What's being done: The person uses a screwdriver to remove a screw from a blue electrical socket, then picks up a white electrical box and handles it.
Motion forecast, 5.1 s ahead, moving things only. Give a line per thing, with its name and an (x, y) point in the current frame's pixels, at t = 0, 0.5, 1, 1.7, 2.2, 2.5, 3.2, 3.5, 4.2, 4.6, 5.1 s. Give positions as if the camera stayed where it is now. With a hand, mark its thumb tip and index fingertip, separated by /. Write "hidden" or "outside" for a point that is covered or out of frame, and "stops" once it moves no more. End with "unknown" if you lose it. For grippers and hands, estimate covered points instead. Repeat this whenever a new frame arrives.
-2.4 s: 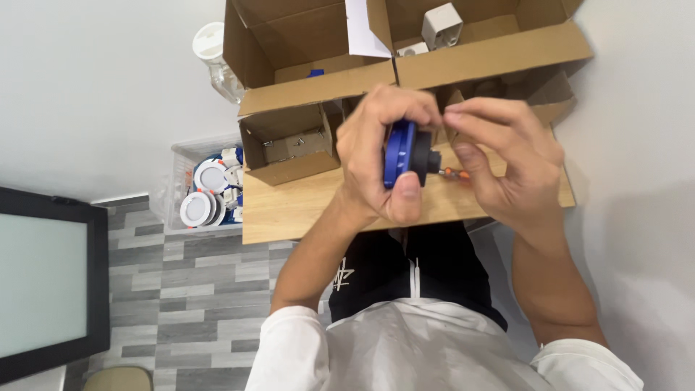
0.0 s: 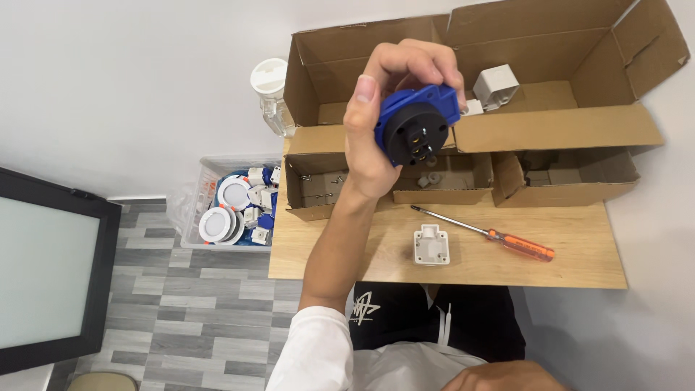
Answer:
blue and black electrical socket: (416, 124) (411, 123) (409, 125) (421, 129) (411, 123) (404, 123) (414, 114) (417, 114) (410, 123) (410, 110) (412, 110)
orange-handled screwdriver: (485, 232) (485, 232) (485, 232) (472, 229) (558, 212) (635, 157) (556, 136) (556, 136) (528, 150) (542, 124) (541, 125)
left hand: (369, 81)/(431, 85) (359, 80)/(426, 84) (356, 82)/(425, 85) (360, 88)/(433, 110) (365, 84)/(421, 105) (364, 84)/(413, 106) (383, 72)/(423, 102) (386, 71)/(427, 101) (385, 82)/(418, 116) (400, 63)/(425, 101) (408, 63)/(422, 103)

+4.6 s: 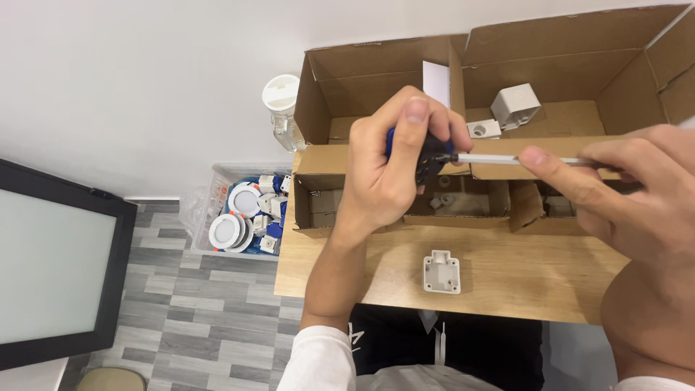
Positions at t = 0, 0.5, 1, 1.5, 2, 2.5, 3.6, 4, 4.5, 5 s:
blue and black electrical socket: (427, 154) (429, 154) (412, 192) (394, 145) (411, 145) (418, 144) (409, 158) (405, 150) (403, 134) (410, 144)
orange-handled screwdriver: (570, 162) (575, 162) (545, 213) (575, 171) (555, 165) (554, 162) (521, 196) (515, 179) (554, 162) (543, 175)
left hand: (419, 109)/(444, 143) (428, 109)/(441, 145) (432, 171)/(445, 192) (369, 95)/(404, 126) (391, 100)/(421, 128) (408, 96)/(432, 128) (440, 137)/(454, 157) (431, 125)/(437, 147) (411, 97)/(421, 123) (416, 109)/(426, 134)
right hand: (587, 145)/(531, 157) (593, 143)/(522, 156) (538, 220)/(493, 198) (572, 150)/(528, 158) (584, 140)/(506, 150) (575, 138)/(501, 149) (512, 206)/(469, 185) (519, 175)/(484, 165) (562, 141)/(508, 144) (525, 157)/(492, 163)

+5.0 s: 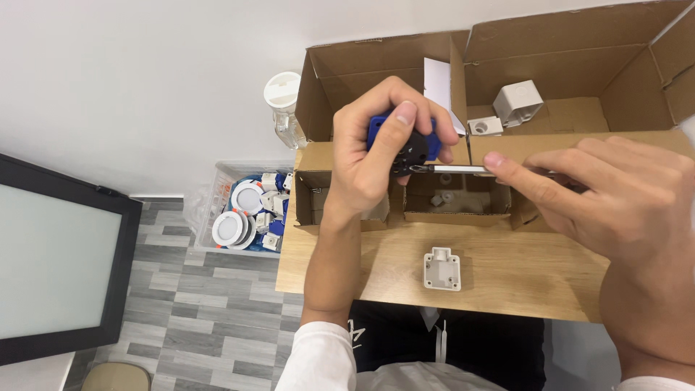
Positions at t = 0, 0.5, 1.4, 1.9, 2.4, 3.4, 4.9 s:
blue and black electrical socket: (405, 141) (411, 138) (412, 150) (398, 133) (445, 131) (477, 144) (499, 133)
orange-handled screwdriver: (534, 172) (532, 170) (488, 187) (541, 180) (572, 160) (600, 166) (585, 196)
left hand: (411, 107)/(422, 132) (413, 101)/(426, 127) (406, 122)/(425, 141) (382, 131)/(407, 119) (453, 167)/(447, 107) (510, 179)/(480, 97) (479, 181)/(517, 55)
right hand: (522, 155)/(490, 160) (528, 157)/(479, 157) (497, 186)/(464, 173) (525, 183)/(503, 162) (563, 156)/(545, 135) (579, 150)/(577, 130) (495, 173)/(544, 119)

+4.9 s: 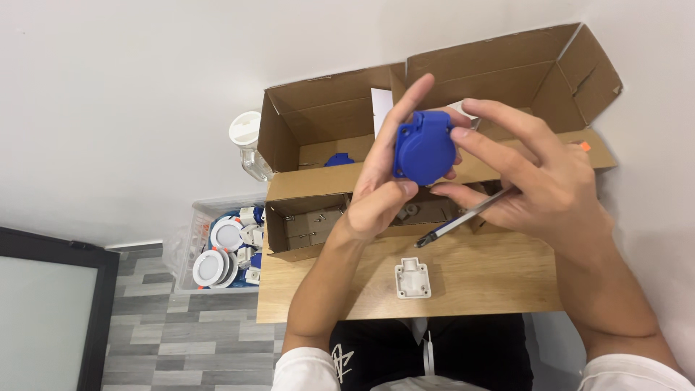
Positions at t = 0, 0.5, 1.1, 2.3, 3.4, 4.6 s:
blue and black electrical socket: (425, 148) (428, 154) (424, 158) (430, 169) stops
orange-handled screwdriver: (502, 193) (500, 197) (499, 195) (550, 132) stops
left hand: (413, 191)/(429, 83) (411, 154)/(442, 94) (395, 149)/(444, 100) (405, 144)/(462, 145) (407, 150)/(460, 143) (405, 153)/(458, 141)
right hand: (430, 183)/(457, 133) (436, 175)/(452, 142) (431, 191)/(453, 147) (517, 121)/(492, 124) (514, 116)/(487, 120) (516, 121)/(487, 121)

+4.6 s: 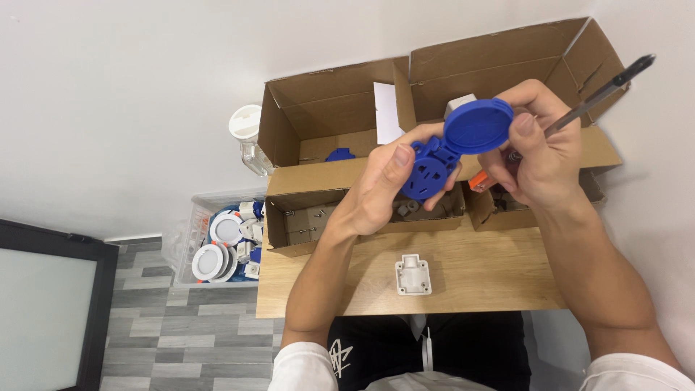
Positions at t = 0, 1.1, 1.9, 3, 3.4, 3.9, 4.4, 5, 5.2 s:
blue and black electrical socket: (433, 167) (430, 167) (424, 169) (408, 152) (419, 163) (428, 176) (432, 176) (437, 167) (435, 165)
orange-handled screwdriver: (556, 127) (507, 203) (492, 209) (510, 207) (521, 212) (524, 214) (523, 213) (530, 202) (526, 204)
left hand: (409, 150)/(463, 139) (395, 147)/(463, 128) (388, 151)/(461, 125) (408, 164)/(435, 112) (449, 189)/(435, 116) (462, 201)/(441, 125) (457, 194)/(441, 130) (428, 204)/(431, 121) (428, 186)/(425, 123)
right hand: (524, 119)/(493, 118) (452, 205)/(469, 143) (418, 199)/(457, 156) (452, 185)/(476, 151) (468, 182)/(484, 147) (470, 186)/(477, 136) (464, 175)/(467, 147) (473, 163)/(476, 151) (474, 166)/(473, 156)

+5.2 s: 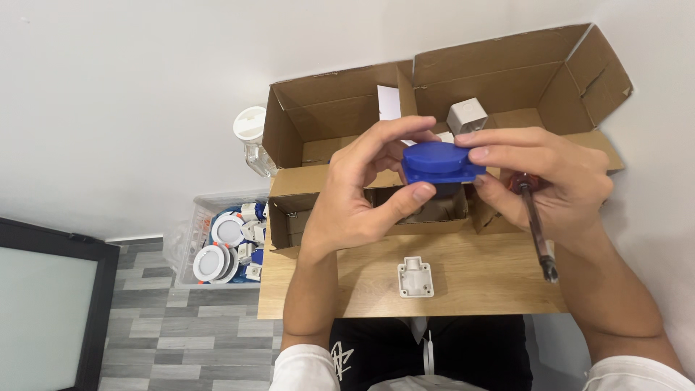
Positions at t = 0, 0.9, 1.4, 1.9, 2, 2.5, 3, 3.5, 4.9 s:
blue and black electrical socket: (440, 166) (442, 172) (444, 172) (442, 173) (439, 172) (440, 171) (419, 146) (351, 98) (337, 153)
orange-handled screwdriver: (530, 206) (554, 225) (557, 229) (558, 226) (559, 228) (562, 229) (555, 225) (455, 267) (471, 231)
white square electrical box: (415, 279) (415, 279) (415, 279) (415, 279) (415, 279) (415, 279) (415, 279) (415, 279) (430, 209)
left hand: (433, 187)/(431, 125) (438, 204)/(430, 150) (435, 197)/(430, 157) (436, 191)/(439, 156) (435, 188)/(440, 154) (436, 180)/(445, 140) (423, 160)/(424, 110) (366, 111)/(346, 71) (391, 139)/(375, 106)
right hand: (478, 168)/(478, 158) (467, 194)/(490, 150) (468, 190)/(495, 152) (469, 191)/(499, 160) (470, 190)/(500, 162) (467, 189)/(502, 169) (460, 193)/(487, 168) (423, 280)/(407, 253) (446, 251)/(416, 199)

